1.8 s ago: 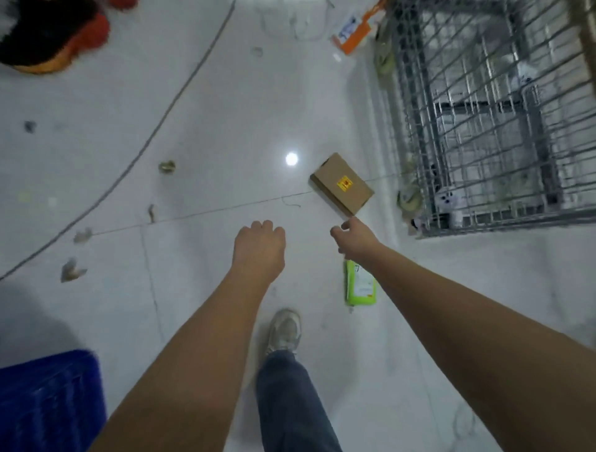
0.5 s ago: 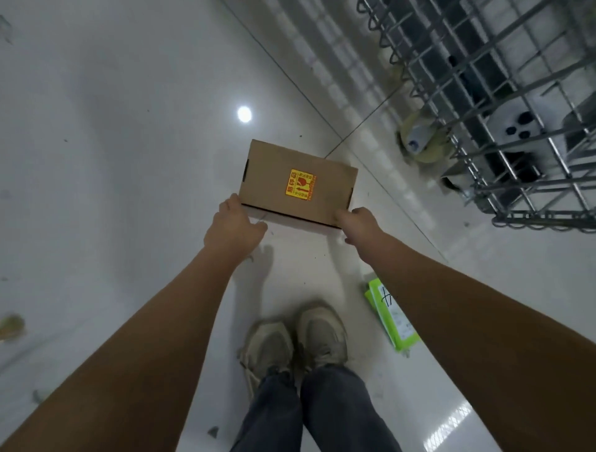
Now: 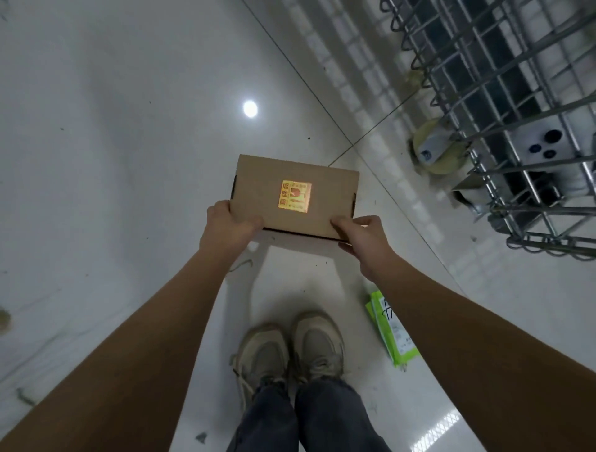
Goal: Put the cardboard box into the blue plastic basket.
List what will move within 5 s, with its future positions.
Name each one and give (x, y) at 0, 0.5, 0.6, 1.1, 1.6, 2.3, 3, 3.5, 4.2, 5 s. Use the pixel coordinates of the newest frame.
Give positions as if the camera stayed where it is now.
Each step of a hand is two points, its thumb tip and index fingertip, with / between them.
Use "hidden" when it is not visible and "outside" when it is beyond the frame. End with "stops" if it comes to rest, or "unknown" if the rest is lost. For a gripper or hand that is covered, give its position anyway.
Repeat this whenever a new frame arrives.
flat brown cardboard box: (294, 197) (284, 194) (273, 197) (271, 242) (40, 386) hidden hidden hidden hidden hidden
left hand: (266, 219)/(241, 208) (331, 178)/(270, 177) (299, 189)/(251, 187) (175, 263)/(180, 237) outside unknown
right hand: (330, 217)/(348, 220) (285, 243)/(304, 226) (271, 254)/(291, 226) (337, 208)/(339, 205) (73, 351)/(152, 270) unknown

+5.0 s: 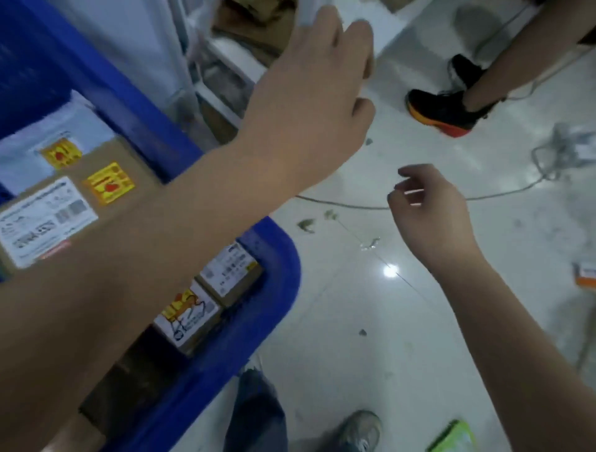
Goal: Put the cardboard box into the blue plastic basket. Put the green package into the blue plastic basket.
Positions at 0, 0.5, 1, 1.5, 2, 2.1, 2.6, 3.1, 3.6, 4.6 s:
green plastic package: (455, 440) (455, 440) (455, 440) (455, 440) outside outside outside outside hidden hidden
left hand: (358, 74)/(353, 50) (506, 322)/(489, 307) outside/(476, 436) (474, 448)/(474, 428) (462, 437)/(460, 424) (458, 438)/(457, 436) outside outside unknown
right hand: (394, 188)/(396, 168) (510, 411)/(506, 409) outside outside outside outside outside outside unknown

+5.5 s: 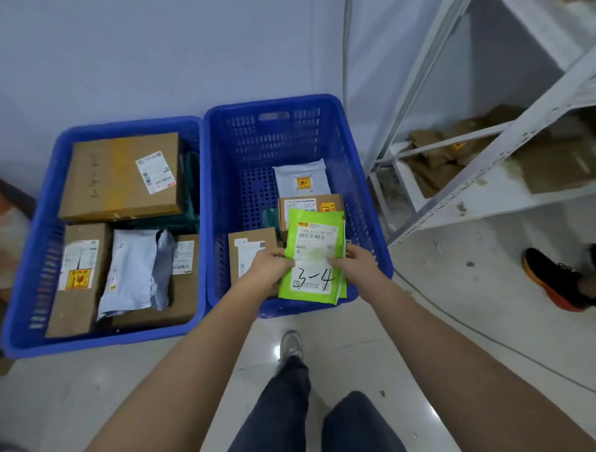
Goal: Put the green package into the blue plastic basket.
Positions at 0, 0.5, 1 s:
green plastic package: (314, 255) (323, 245) (323, 260)
left hand: (292, 267)/(298, 257) (304, 253)/(307, 249) (310, 278)/(314, 272)
right hand: (329, 261)/(329, 250) (335, 247)/(335, 240) (338, 263)/(336, 254)

